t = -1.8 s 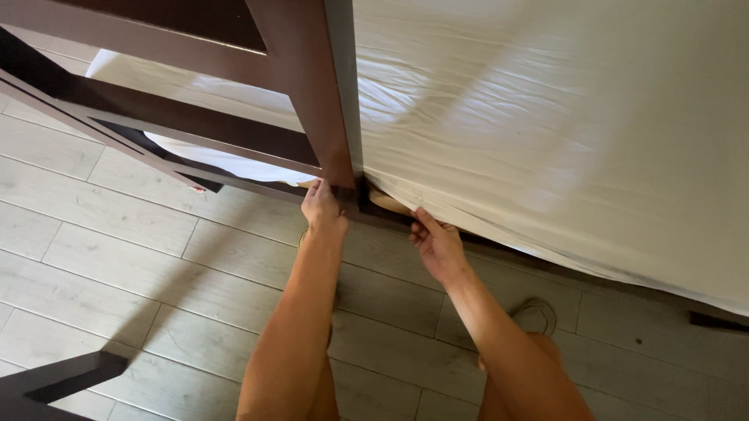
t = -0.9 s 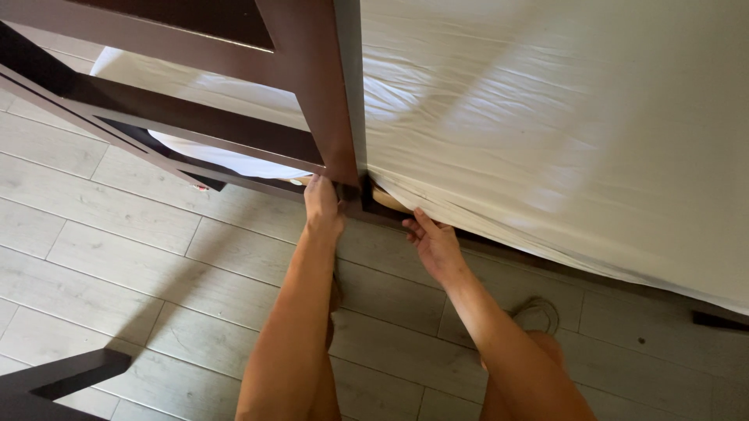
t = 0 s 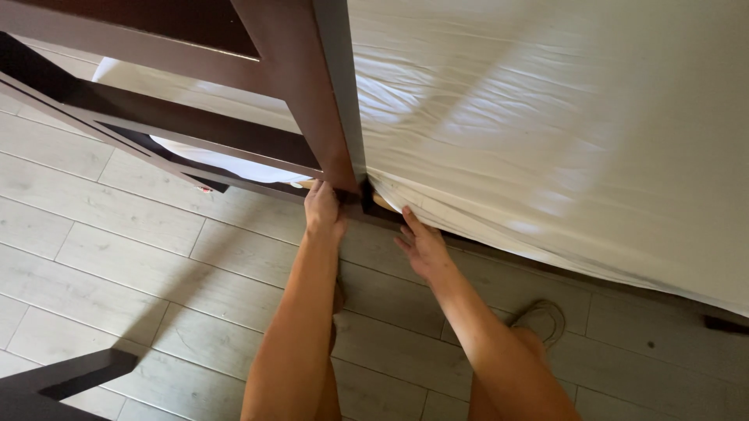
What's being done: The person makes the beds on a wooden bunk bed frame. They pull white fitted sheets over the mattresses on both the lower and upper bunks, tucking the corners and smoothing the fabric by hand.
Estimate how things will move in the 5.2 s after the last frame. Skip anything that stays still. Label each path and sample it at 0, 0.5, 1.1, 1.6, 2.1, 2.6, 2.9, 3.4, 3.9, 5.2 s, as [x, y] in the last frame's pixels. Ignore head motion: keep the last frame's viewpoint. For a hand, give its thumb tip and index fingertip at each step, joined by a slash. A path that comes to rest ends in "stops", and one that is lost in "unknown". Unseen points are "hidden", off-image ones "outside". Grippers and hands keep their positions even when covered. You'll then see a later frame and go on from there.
white fitted sheet: [515, 126] [512, 126] [507, 128] [517, 132] [513, 127] [510, 122] [510, 125] [510, 132] [516, 133] [543, 133]
left hand: [331, 172]/[338, 163] [330, 177]/[335, 175] [327, 177]/[332, 175] [338, 177]/[345, 176] [332, 168]/[340, 166] [323, 165]/[338, 169] [320, 168]/[336, 168] [321, 173]/[330, 174] [325, 173]/[338, 176] [344, 189]/[347, 184]
right hand: [407, 211]/[411, 209] [404, 215]/[412, 211] [404, 210]/[406, 209] [393, 206]/[384, 201] [391, 196]/[387, 197] [390, 199]/[390, 203] [390, 201]/[388, 197] [389, 201]/[388, 193] [387, 207]/[393, 204] [404, 203]/[404, 205]

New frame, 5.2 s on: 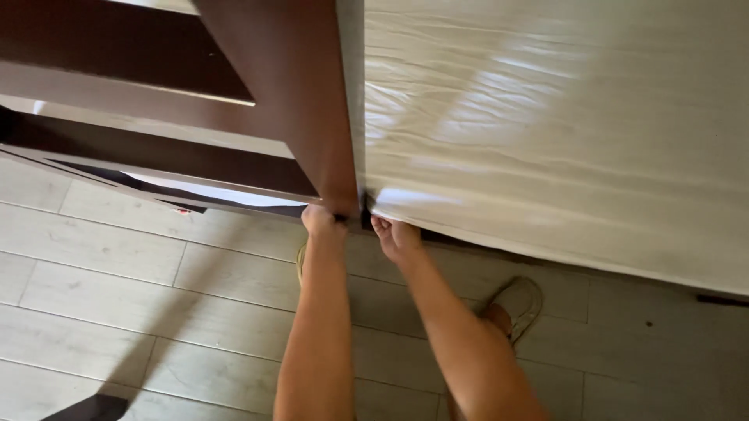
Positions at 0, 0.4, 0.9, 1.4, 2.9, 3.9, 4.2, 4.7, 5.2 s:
white fitted sheet: [521, 123] [538, 131] [496, 123] [489, 119] [495, 107] [505, 114] [504, 109] [519, 118] [518, 116]
left hand: [323, 194]/[326, 188] [337, 211]/[330, 216] [356, 219]/[375, 212] [347, 217]/[368, 199] [375, 225]/[384, 232] [375, 221]/[412, 179] [386, 219]/[422, 183] [387, 222]/[418, 197] [362, 205]/[381, 206]
right hand: [387, 204]/[387, 205] [428, 227]/[421, 225] [503, 233]/[478, 231] [521, 242]/[472, 228] [586, 267]/[567, 255] [624, 261]/[567, 248] [600, 270]/[564, 256] [453, 245]/[453, 235] [468, 229]/[476, 226]

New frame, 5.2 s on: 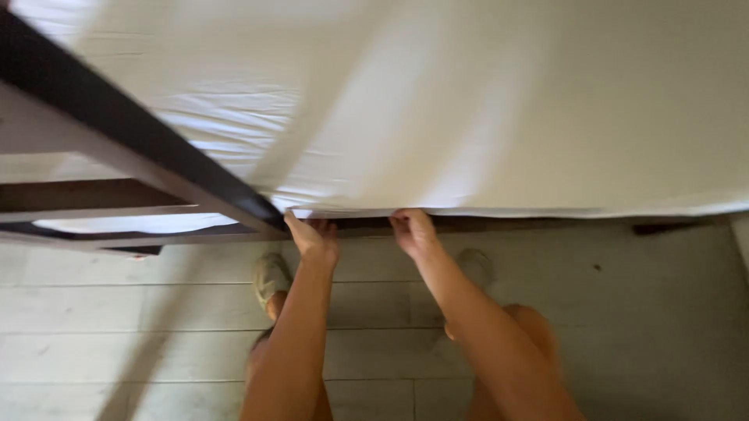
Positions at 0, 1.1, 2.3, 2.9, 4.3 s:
white fitted sheet: [410, 99] [428, 110] [407, 88] [409, 82] [402, 86]
left hand: [289, 213]/[314, 210] [260, 227]/[278, 187] [312, 198]/[314, 203] [206, 196]/[242, 190] [197, 205]/[229, 202]
right hand: [398, 212]/[404, 208] [568, 219]/[538, 218] [361, 210]/[357, 203] [363, 209]/[358, 206] [356, 212]/[353, 210]

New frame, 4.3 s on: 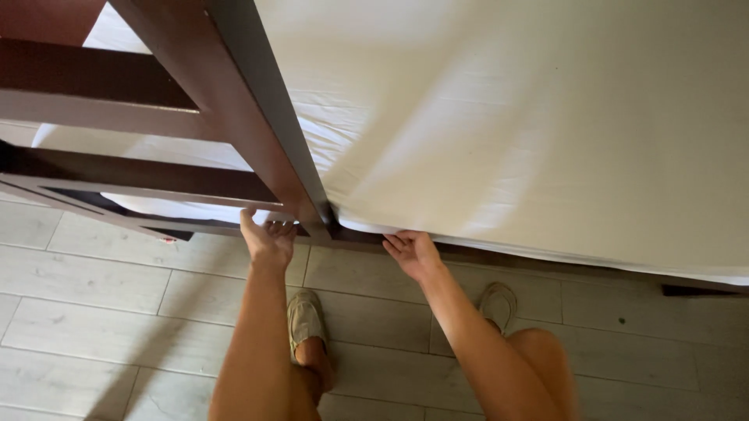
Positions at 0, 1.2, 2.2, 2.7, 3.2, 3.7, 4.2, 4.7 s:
white fitted sheet: [468, 117] [470, 95] [461, 119] [453, 106] [451, 98] [476, 96] [486, 113] [486, 113]
left hand: [251, 206]/[279, 206] [286, 228]/[292, 228] [318, 200]/[337, 181] [308, 202]/[311, 226] [337, 187]/[347, 203] [359, 184]/[366, 194] [369, 201]/[357, 203] [436, 238]/[425, 235]
right hand: [401, 233]/[400, 231] [424, 229]/[419, 228] [507, 216]/[492, 216] [494, 216]/[490, 230] [527, 212]/[515, 216] [544, 218]/[531, 226] [627, 281]/[605, 268] [663, 298]/[633, 288]

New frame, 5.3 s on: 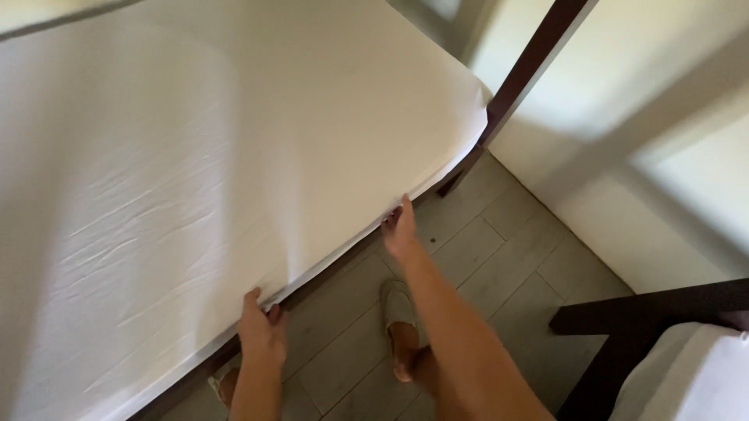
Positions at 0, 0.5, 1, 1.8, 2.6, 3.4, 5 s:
white fitted sheet: [199, 170] [209, 176] [187, 184] [161, 194] [170, 203] outside outside
left hand: [255, 289]/[257, 302] [262, 291]/[266, 299] [258, 293]/[262, 303] [197, 320]/[230, 312] [201, 340]/[240, 296] [227, 313]/[247, 309] outside
right hand: [405, 194]/[390, 198] [406, 195]/[393, 197] [418, 188]/[394, 201] [414, 186]/[392, 192] [395, 189]/[368, 202] [403, 184]/[389, 193] outside

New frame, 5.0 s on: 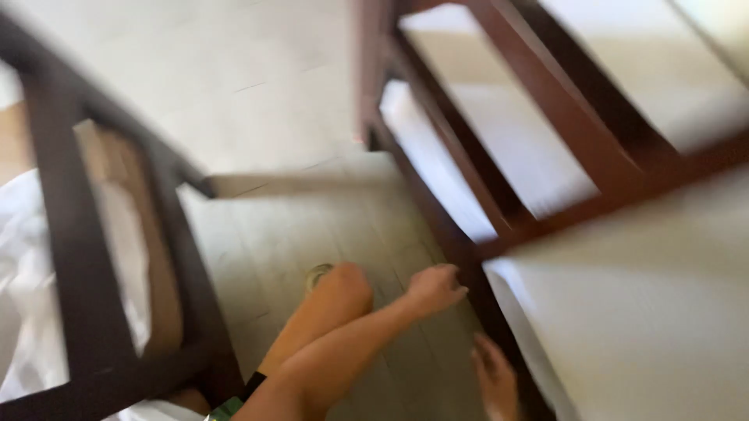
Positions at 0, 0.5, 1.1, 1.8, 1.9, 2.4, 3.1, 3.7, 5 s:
left hand: [467, 297]/[457, 273] [376, 223]/[372, 204] [279, 18]/[266, 3] outside outside outside outside outside outside

